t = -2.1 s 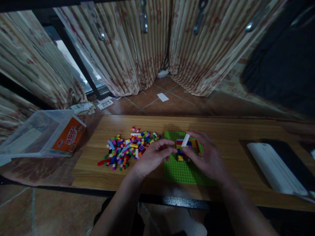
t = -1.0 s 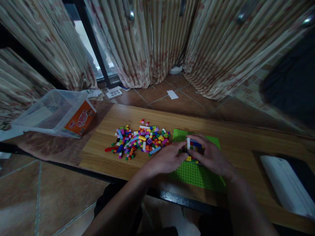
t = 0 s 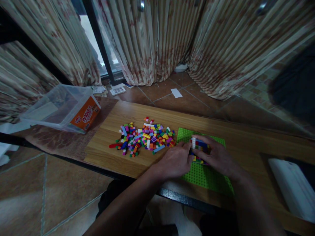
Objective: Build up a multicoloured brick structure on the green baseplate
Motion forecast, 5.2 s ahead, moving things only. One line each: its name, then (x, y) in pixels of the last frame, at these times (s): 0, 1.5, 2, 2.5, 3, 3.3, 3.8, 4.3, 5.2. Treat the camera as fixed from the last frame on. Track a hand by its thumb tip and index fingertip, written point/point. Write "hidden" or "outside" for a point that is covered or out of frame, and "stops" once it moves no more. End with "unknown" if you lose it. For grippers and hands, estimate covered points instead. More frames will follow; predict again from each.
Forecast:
small lilac brick: hidden hidden hidden hidden hidden (188, 141) (201, 137) (197, 139) (197, 139)
left hand: (193, 156)/(194, 148) (197, 151)/(193, 145) (195, 150)/(190, 152) (155, 141)/(156, 139) (165, 136)/(165, 135) (190, 139)/(189, 139) (190, 139)/(189, 137) (196, 150)/(195, 140) (197, 153)/(198, 139)
right hand: (193, 149)/(191, 139) (200, 141)/(197, 138) (200, 140)/(198, 137) (204, 137)/(201, 135) (207, 136)/(203, 134) (194, 146)/(192, 138) (201, 141)/(198, 137) (198, 141)/(195, 137) (197, 141)/(193, 139)

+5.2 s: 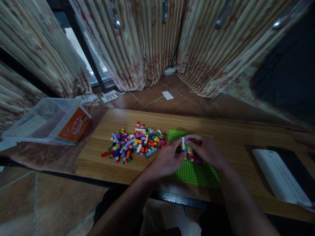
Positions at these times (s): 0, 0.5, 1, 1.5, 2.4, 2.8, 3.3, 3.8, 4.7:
long light blue brick: (152, 151) (152, 151) (152, 151) (152, 151) (160, 144) (166, 142) (168, 144) (165, 142) (149, 129)
left hand: (186, 153)/(186, 139) (171, 141)/(175, 138) (137, 150)/(139, 147) (143, 154)/(147, 147) (161, 148)/(159, 148) (170, 143)/(171, 148) (173, 145)/(171, 149) (169, 141)/(166, 148) (151, 130)/(151, 136)
right hand: (186, 141)/(183, 139) (193, 139)/(192, 134) (193, 140)/(192, 138) (193, 139)/(192, 137) (200, 133)/(199, 132) (171, 140)/(170, 138) (172, 142)/(172, 142) (167, 143)/(168, 147) (160, 151)/(161, 150)

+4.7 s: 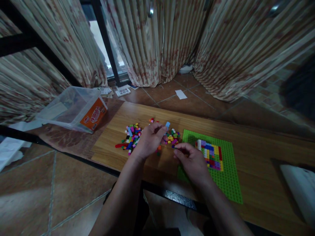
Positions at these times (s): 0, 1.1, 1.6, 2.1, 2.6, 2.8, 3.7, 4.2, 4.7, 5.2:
long light blue brick: (167, 127) (164, 144) (163, 145) (167, 156) stops
long light blue brick: hidden hidden hidden hidden hidden (144, 137) (151, 134) (171, 138) stops
small magenta brick: hidden (173, 140) (170, 146) (170, 146) (171, 146) (170, 146) (169, 146) (174, 144) (178, 143) hidden
left hand: (168, 128)/(167, 134) (160, 142)/(163, 144) (158, 143)/(162, 144) (141, 133)/(147, 127) (139, 139)/(140, 136) (143, 143)/(142, 139) (152, 140)/(151, 137) (179, 146)/(175, 149) (181, 144)/(176, 152) (180, 145)/(174, 152)
right hand: (175, 150)/(174, 149) (177, 145)/(174, 139) (172, 148)/(169, 144) (175, 149)/(170, 147) (176, 150)/(171, 148) (175, 150)/(170, 149) (173, 150)/(168, 149) (177, 144)/(175, 152) (176, 146)/(175, 153) (180, 143)/(176, 153)

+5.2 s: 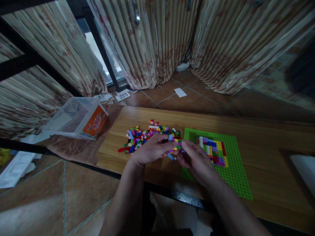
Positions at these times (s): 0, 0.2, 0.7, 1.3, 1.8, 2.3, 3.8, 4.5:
long light blue brick: (170, 138) (171, 139) (172, 140) (175, 140) (177, 140) (172, 138) (158, 135) (176, 147)
left hand: (180, 144)/(175, 152) (182, 145)/(175, 152) (182, 147)/(175, 152) (180, 147)/(176, 153) (182, 147)/(177, 154) (178, 144)/(172, 151) (159, 140)/(155, 147) (178, 145)/(170, 154)
right hand: (180, 142)/(177, 152) (178, 143)/(178, 152) (181, 142)/(180, 151) (182, 141)/(181, 146) (181, 142)/(183, 148) (183, 142)/(182, 145) (167, 150)/(163, 140) (175, 150)/(168, 144)

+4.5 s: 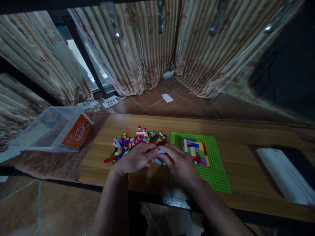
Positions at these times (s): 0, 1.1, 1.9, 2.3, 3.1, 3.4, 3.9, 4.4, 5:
long light blue brick: (161, 152) (195, 141) (195, 141) (198, 142) (194, 142) (193, 142) (193, 141) (192, 140) (197, 141)
left hand: (163, 151)/(157, 160) (188, 153)/(185, 139) (188, 154)/(186, 139) stops
right hand: (161, 155)/(154, 150) (201, 140)/(194, 141) (199, 141)/(193, 141) (219, 133)/(209, 133) (197, 142)/(192, 143) (198, 142)/(192, 143) (195, 143)/(191, 141) (196, 141)/(192, 140) (201, 142)/(195, 140)

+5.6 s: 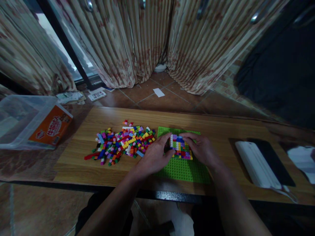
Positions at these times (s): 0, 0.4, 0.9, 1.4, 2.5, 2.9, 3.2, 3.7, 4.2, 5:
left hand: (173, 151)/(174, 134) (172, 151)/(173, 134) (173, 150)/(172, 134) (173, 149)/(172, 133) (173, 150)/(172, 134) (173, 150)/(172, 133) (173, 150)/(173, 134) (144, 126)/(144, 119) (143, 127)/(145, 122) (165, 143)/(167, 133)
right hand: (183, 138)/(178, 137) (183, 138)/(177, 136) (183, 138)/(179, 135) (187, 138)/(184, 132) (187, 134)/(183, 138) (187, 134)/(185, 142) (187, 134)/(184, 141) (195, 131)/(191, 132) (150, 161)/(148, 160) (180, 137)/(177, 137)

